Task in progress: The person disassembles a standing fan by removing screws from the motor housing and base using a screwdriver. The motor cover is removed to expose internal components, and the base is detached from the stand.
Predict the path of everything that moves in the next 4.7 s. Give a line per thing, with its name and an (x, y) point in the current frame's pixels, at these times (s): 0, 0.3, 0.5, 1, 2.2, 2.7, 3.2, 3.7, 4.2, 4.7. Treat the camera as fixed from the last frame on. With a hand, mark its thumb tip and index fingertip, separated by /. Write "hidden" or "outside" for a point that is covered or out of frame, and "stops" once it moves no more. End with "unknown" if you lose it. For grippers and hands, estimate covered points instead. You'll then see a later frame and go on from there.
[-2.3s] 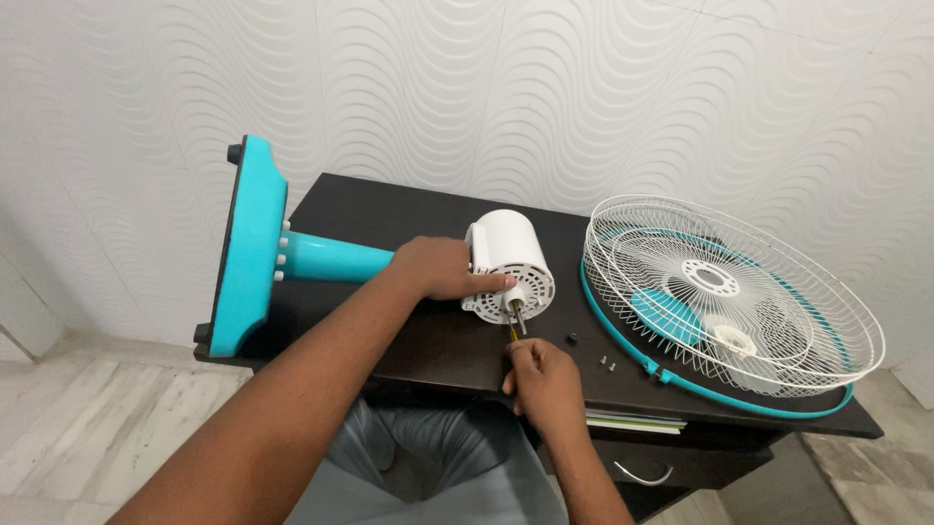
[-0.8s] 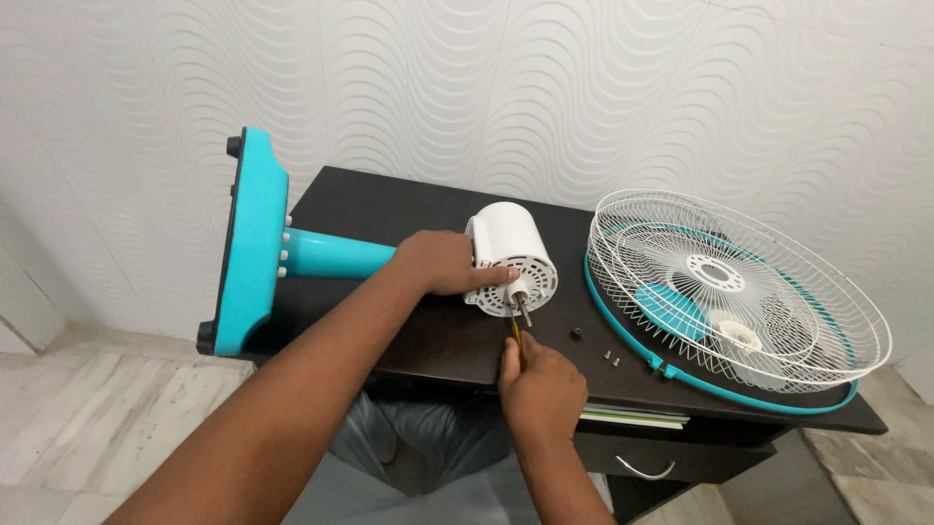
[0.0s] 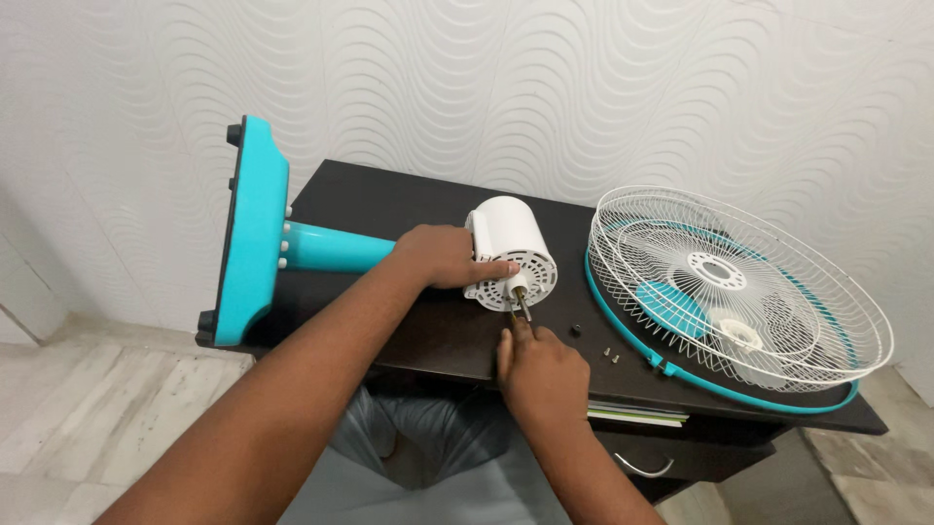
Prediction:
yellow-handled screwdriver: (514, 325) (523, 327) (520, 332) (518, 321) (521, 328) (525, 332) (528, 333) (531, 335) (536, 332) (525, 316)
right hand: (510, 340)/(521, 326) (532, 330)/(519, 335) (528, 326)/(505, 326) (523, 319)/(513, 342) (516, 332)/(523, 324) (519, 335)/(532, 326) (521, 328)/(533, 319) (521, 332)/(530, 328) (532, 325)/(536, 325) (529, 324)/(531, 332)

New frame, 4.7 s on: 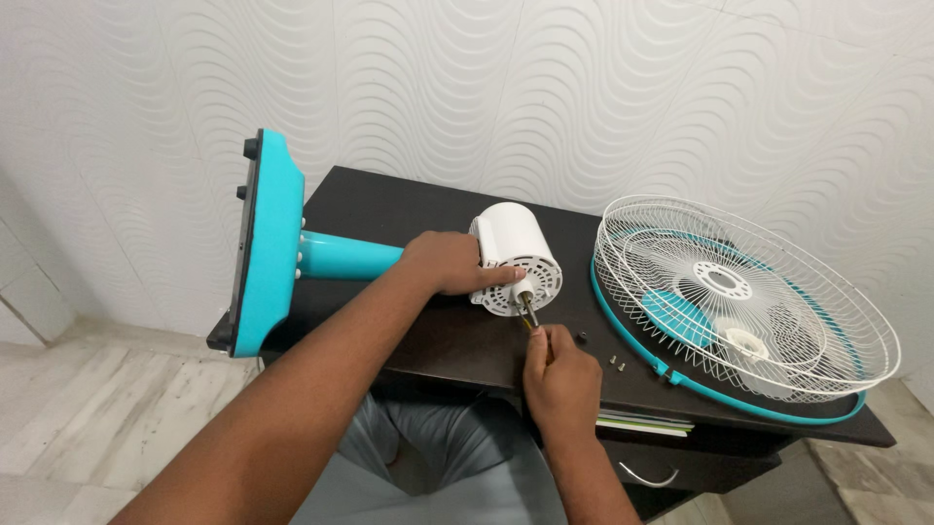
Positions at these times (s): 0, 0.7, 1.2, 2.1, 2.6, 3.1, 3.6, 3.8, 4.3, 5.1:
yellow-handled screwdriver: (533, 325) (538, 338) (539, 342) (550, 317) (551, 296) (551, 295) (549, 295) (551, 297) (552, 306) (682, 373)
right hand: (537, 333)/(538, 341) (539, 332)/(543, 337) (533, 335)/(539, 333) (549, 347)/(546, 321) (512, 307)/(532, 311) (514, 309)/(530, 310) (513, 308)/(530, 306) (513, 313)/(528, 310) (518, 324)/(531, 326) (666, 369)/(663, 352)

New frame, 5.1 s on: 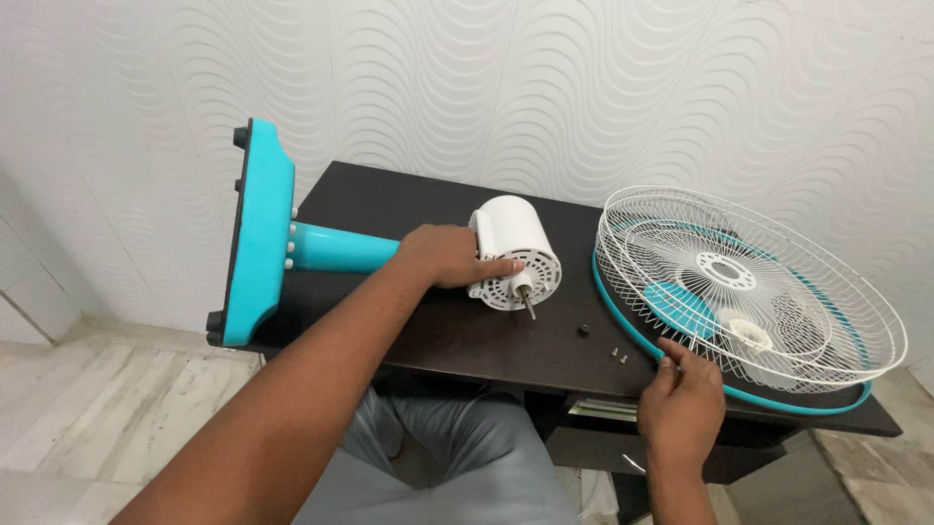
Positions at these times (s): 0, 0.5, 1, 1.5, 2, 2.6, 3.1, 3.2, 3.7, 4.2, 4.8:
yellow-handled screwdriver: (683, 365) (665, 370) (661, 367) (665, 367) (634, 346) (508, 310) (522, 304) stops
right hand: (667, 361)/(664, 344) (639, 363)/(645, 357) (633, 362)/(637, 359) (634, 362)/(640, 355) (629, 353)/(653, 325) (526, 311)/(531, 317) (530, 313)/(539, 319) stops

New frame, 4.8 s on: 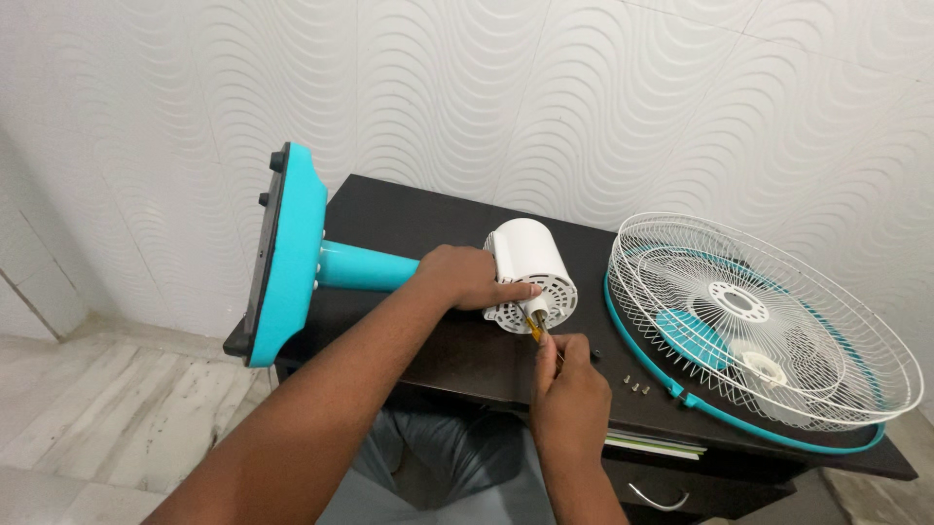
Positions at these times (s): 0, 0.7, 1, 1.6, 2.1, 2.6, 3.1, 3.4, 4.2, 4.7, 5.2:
right hand: (545, 340)/(552, 352) (520, 339)/(533, 346) (532, 326)/(548, 340) (519, 340)/(532, 332) (521, 336)/(537, 338) (543, 331)/(555, 336) (533, 334)/(557, 344) (529, 340)/(547, 332) (535, 332)/(551, 324) (517, 331)/(530, 325) (522, 336)/(536, 327)

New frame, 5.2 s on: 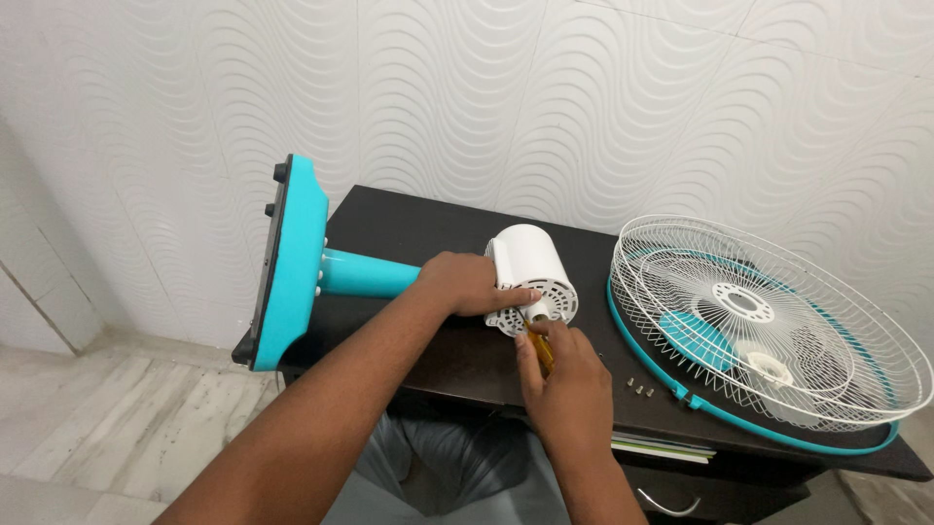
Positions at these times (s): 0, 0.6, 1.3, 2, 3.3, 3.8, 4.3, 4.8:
yellow-handled screwdriver: (539, 344) (544, 337) (543, 341) (541, 342) (541, 343) (591, 312) (540, 295) (544, 290)
right hand: (522, 340)/(537, 331) (537, 333)/(548, 327) (532, 340)/(543, 330) (525, 338)/(542, 325) (531, 343)/(539, 329) (566, 338)/(585, 309) (511, 324)/(525, 312) (512, 321)/(525, 308)

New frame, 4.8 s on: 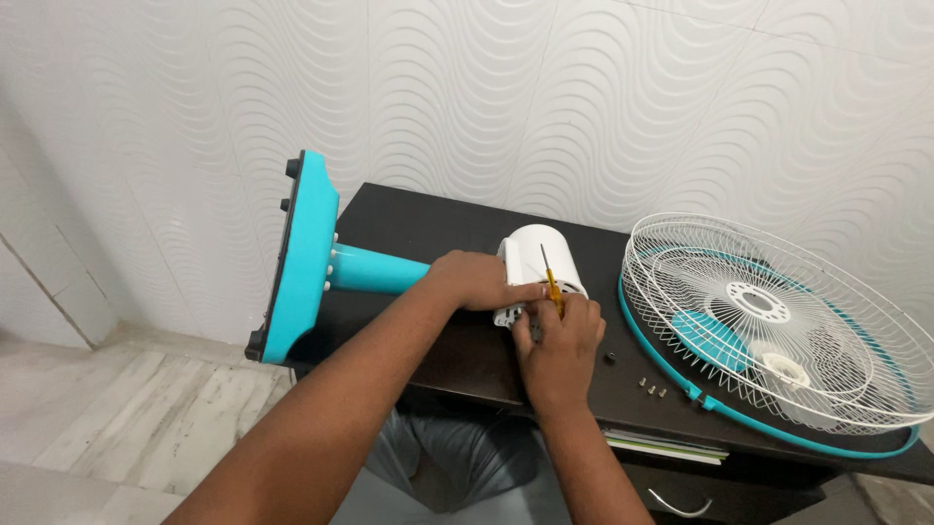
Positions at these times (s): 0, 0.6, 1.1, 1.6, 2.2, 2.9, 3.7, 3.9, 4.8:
yellow-handled screwdriver: (553, 287) (552, 290) (559, 291) (566, 292) (689, 362) (710, 391) (716, 396) (717, 402) (609, 305)
small silver screw: hidden hidden hidden hidden (650, 361) (672, 399) (676, 401) stops
left hand: (544, 294)/(498, 294) (545, 293)/(496, 293) (548, 295)/(495, 301) (550, 295)/(497, 298) (548, 297)/(498, 291) (548, 297)/(503, 288) (550, 298)/(498, 291) (549, 299)/(501, 291) (532, 259)/(494, 308)
right hand: (520, 319)/(534, 305) (520, 319)/(533, 306) (522, 317)/(535, 306) (523, 317)/(538, 310) (646, 363)/(652, 345) (671, 409)/(683, 399) (674, 411)/(686, 399) (671, 410)/(681, 399) (520, 319)/(586, 296)

